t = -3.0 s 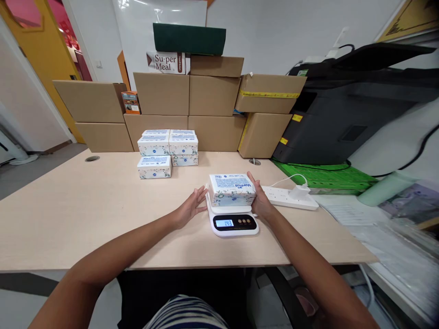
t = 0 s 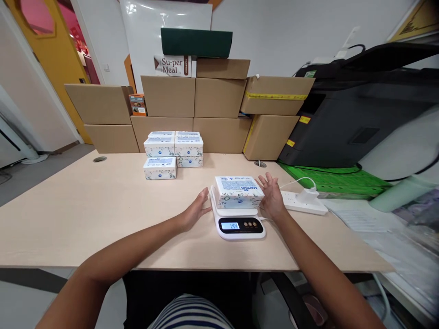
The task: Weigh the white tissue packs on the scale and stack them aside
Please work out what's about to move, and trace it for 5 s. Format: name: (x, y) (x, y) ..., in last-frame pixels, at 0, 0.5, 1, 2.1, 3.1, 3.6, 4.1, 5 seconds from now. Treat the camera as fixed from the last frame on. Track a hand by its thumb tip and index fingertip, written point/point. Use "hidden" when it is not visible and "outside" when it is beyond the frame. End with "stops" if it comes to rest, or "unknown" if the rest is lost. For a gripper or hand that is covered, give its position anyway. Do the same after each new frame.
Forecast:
white tissue pack with blue print: (239, 193) (220, 177) (188, 176) (184, 169) (189, 167) stops
white tissue pack with blue print: (189, 145) (189, 145) (189, 145) (189, 145) (187, 153) (222, 175) (226, 192) (229, 191)
left hand: (204, 189)/(206, 187) (206, 195)/(195, 172) (187, 186)/(178, 171) (186, 187)/(177, 175) (185, 189)/(180, 178) (189, 189)/(185, 176) (210, 206)/(211, 192) (212, 209)/(212, 194)
right hand: (275, 176)/(265, 170) (220, 192)/(235, 161) (195, 187)/(192, 169) (184, 174)/(185, 167) (184, 157)/(184, 145) (223, 190)/(220, 154) (230, 205)/(222, 175) (228, 204)/(219, 178)

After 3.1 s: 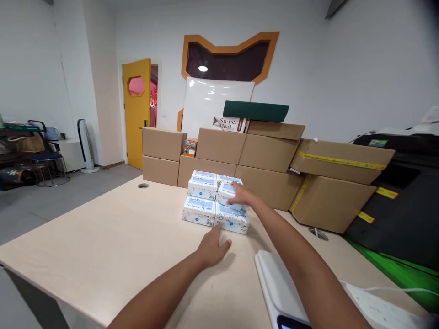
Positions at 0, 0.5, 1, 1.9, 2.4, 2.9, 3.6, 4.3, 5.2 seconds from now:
white tissue pack with blue print: (232, 196) (286, 239) (289, 264) (293, 264) (308, 269) (308, 267) (310, 268) (303, 266) (302, 266)
left hand: (230, 240)/(221, 222) (235, 241)/(228, 221) (269, 280)/(264, 256) (271, 286)/(265, 259) (266, 268)/(263, 255) (274, 279)/(265, 253) (274, 274)/(265, 251) (276, 273)/(261, 251) (275, 271)/(258, 246)
right hand: (228, 198)/(229, 186) (289, 262)/(281, 210) (298, 290)/(280, 236) (296, 287)/(277, 239) (412, 252)/(339, 220) (341, 243)/(302, 232) (354, 244)/(314, 245) (351, 244)/(315, 244) (354, 247)/(320, 245)

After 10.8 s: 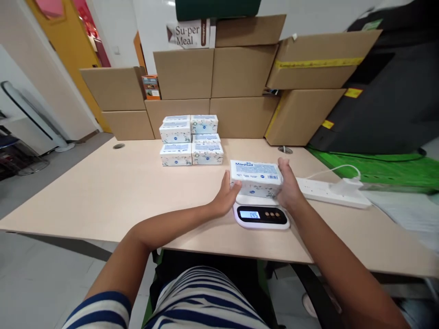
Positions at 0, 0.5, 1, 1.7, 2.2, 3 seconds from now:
white tissue pack with blue print: hidden (208, 140) (171, 138) (173, 142) stops

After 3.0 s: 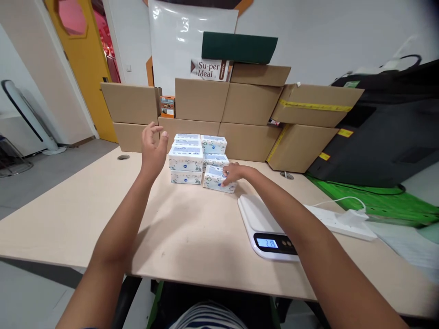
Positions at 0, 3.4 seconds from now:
white tissue pack with blue print: (219, 179) (268, 197)
left hand: (167, 133)/(164, 130) (251, 199)/(240, 190)
right hand: (221, 188)/(225, 177) (316, 181)/(286, 175)

